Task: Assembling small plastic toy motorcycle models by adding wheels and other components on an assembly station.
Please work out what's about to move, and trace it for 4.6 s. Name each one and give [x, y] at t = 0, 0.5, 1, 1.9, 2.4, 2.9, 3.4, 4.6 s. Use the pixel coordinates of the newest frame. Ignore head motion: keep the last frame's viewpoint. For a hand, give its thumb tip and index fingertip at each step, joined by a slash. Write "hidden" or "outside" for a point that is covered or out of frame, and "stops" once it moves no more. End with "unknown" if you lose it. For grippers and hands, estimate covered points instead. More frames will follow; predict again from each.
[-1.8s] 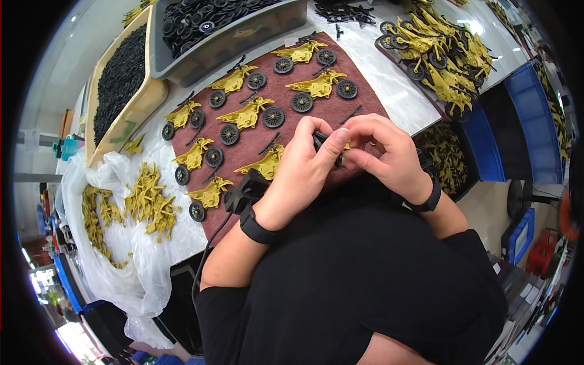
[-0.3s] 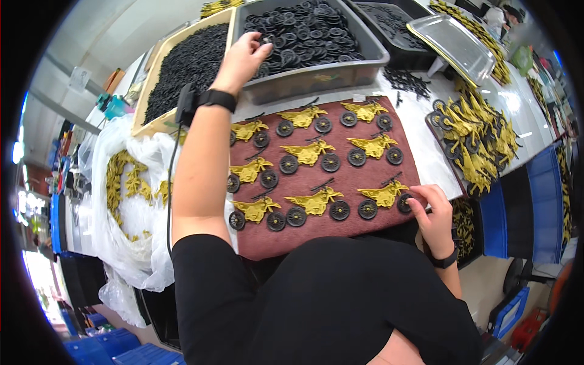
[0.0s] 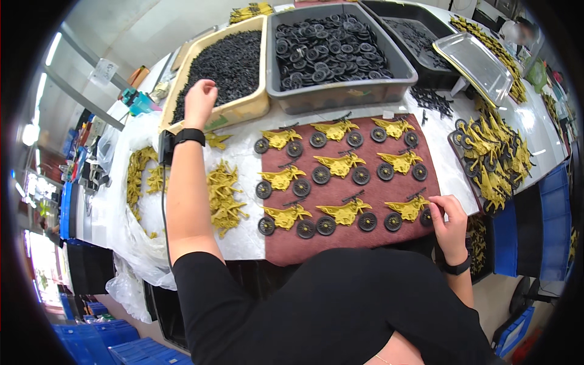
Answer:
handful of small black plastic parts: hidden hidden [216, 81] [217, 83] [243, 128] [260, 135] [262, 134] hidden
left hand: [214, 89]/[213, 85] [246, 103]/[243, 89] [207, 72]/[215, 72] [213, 70]/[217, 70] [235, 114]/[250, 115] [252, 122]/[264, 120] [255, 119]/[264, 120] [281, 137]/[276, 133]
right hand: [433, 205]/[433, 199] [422, 209]/[423, 205] [380, 182]/[380, 177] [311, 135]/[313, 135] [301, 125]/[303, 125] [268, 131]/[262, 124] [269, 123]/[271, 120] [294, 143]/[295, 141]

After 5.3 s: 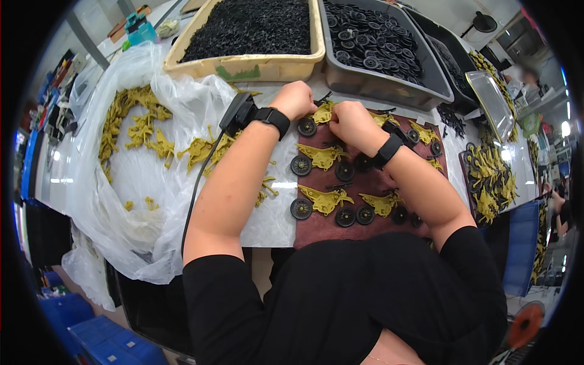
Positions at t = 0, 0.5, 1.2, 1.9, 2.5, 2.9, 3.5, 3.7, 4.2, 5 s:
handful of small black plastic parts: hidden hidden [329, 99] hidden hidden hidden hidden hidden hidden [405, 120]
left hand: [314, 110]/[307, 108] [316, 109]/[309, 105] [336, 83]/[342, 97] [367, 112]/[364, 107] [371, 115]/[366, 110] [372, 110]/[370, 106] [368, 115]/[370, 107] [371, 111]/[372, 106] [369, 115]/[361, 106] [419, 112]/[415, 121]
right hand: [335, 121]/[336, 123] [331, 122]/[338, 124] [338, 104]/[338, 94] [387, 126]/[384, 122] [387, 129]/[389, 131] [386, 130]/[387, 129] [388, 134]/[393, 134] [387, 134]/[392, 134] [383, 133]/[387, 133] [416, 126]/[415, 123]

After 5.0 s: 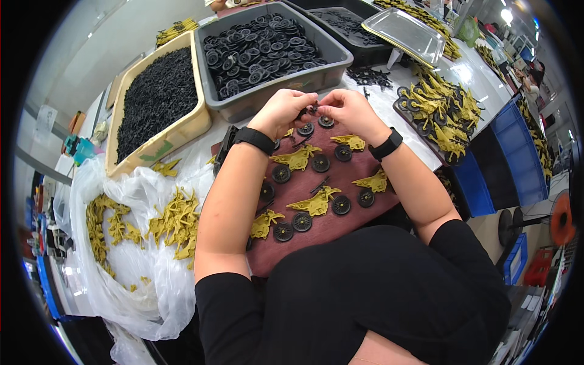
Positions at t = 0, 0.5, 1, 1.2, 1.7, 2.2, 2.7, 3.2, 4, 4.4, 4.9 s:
handful of small black plastic parts: [306, 111] [339, 106] hidden hidden hidden hidden hidden hidden hidden hidden hidden
left hand: [315, 95]/[317, 105] [352, 94]/[347, 104] [327, 110]/[323, 106] [326, 108]/[322, 105] [327, 109]/[326, 105] [328, 107]/[329, 104] [329, 108]/[329, 104] [337, 92]/[329, 97] [350, 136]/[344, 131] stops
right hand: [320, 110]/[320, 107] [347, 104]/[345, 103] [351, 108]/[348, 103] [349, 113]/[348, 111] [352, 115]/[353, 116] [352, 117]/[355, 118] [351, 114]/[355, 113] [352, 99]/[356, 98] [373, 131]/[367, 125] [366, 152]/[365, 146] [370, 149]/[372, 151]

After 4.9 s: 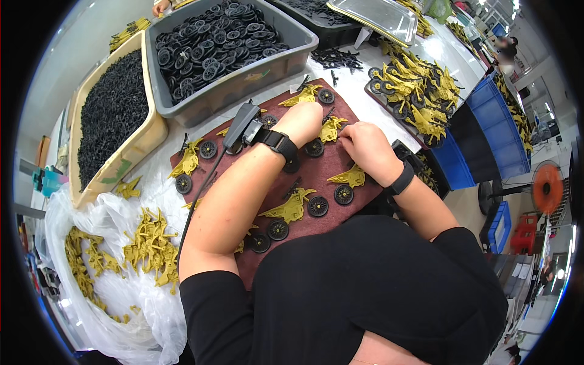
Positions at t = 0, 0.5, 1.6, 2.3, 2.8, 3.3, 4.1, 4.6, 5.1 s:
handful of small black plastic parts: hidden hidden hidden hidden hidden hidden hidden [231, 160] [211, 189]
left hand: [318, 128]/[311, 124] [318, 126]/[314, 124] [315, 123]/[312, 120] [275, 128]/[270, 126] [256, 152]/[250, 149] [258, 152]/[255, 148] [260, 148]/[258, 146] [226, 120]/[245, 147] [207, 156]/[219, 174]
right hand: [344, 139]/[346, 140] [343, 140]/[345, 144] [341, 140]/[348, 140] [303, 134]/[297, 123] [280, 164]/[282, 160] [285, 166]/[292, 166] [287, 161]/[292, 160] [237, 165]/[235, 151] [228, 169]/[227, 163]

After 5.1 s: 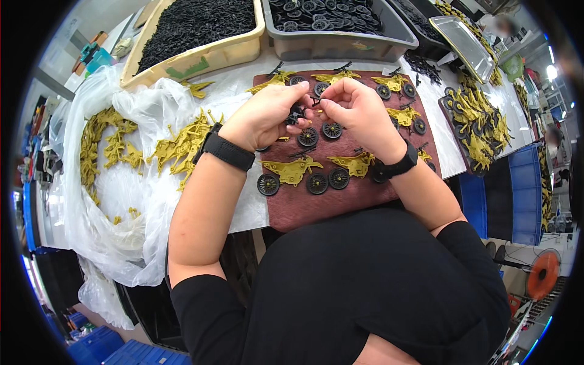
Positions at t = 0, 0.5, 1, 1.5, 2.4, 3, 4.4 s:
handful of small black plastic parts: [295, 114] hidden hidden hidden hidden [276, 144] [263, 152]
small black plastic pin: [317, 100] [304, 110] hidden hidden hidden hidden hidden
left hand: [307, 83]/[310, 104] [281, 119]/[275, 115] [275, 122]/[270, 118] [279, 118]/[273, 115] [281, 117]/[274, 112] [274, 106]/[290, 129] [266, 138]/[273, 141]
right hand: [322, 102]/[321, 98] [310, 117]/[306, 109] [295, 138]/[302, 138] [298, 139]/[304, 139] [301, 133]/[308, 131] [284, 149]/[280, 131] [298, 155]/[292, 142]

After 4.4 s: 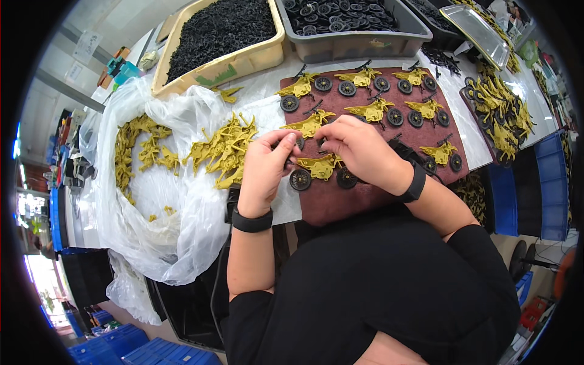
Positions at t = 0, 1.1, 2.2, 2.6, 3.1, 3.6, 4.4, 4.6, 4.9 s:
small black plastic pin: [321, 141] [329, 184] [328, 185] [329, 185] [329, 185] [324, 183] hidden hidden hidden
small black plastic pin: hidden hidden hidden hidden hidden hidden [413, 147] [414, 162] [401, 166]
left hand: [296, 135]/[303, 138] [317, 164]/[310, 162] [319, 163]/[312, 164] [320, 163]/[316, 166] [321, 163]/[315, 165] [330, 146]/[327, 142] [393, 135]/[387, 147] [390, 141]/[378, 139] [373, 150]/[367, 146]
right hand: [326, 150]/[320, 138] [338, 186]/[344, 185] [341, 181]/[349, 182] [347, 187]/[348, 183] [343, 180]/[352, 181] [365, 164]/[359, 149] [419, 157]/[413, 140] [416, 168]/[414, 156] [405, 174]/[405, 167]

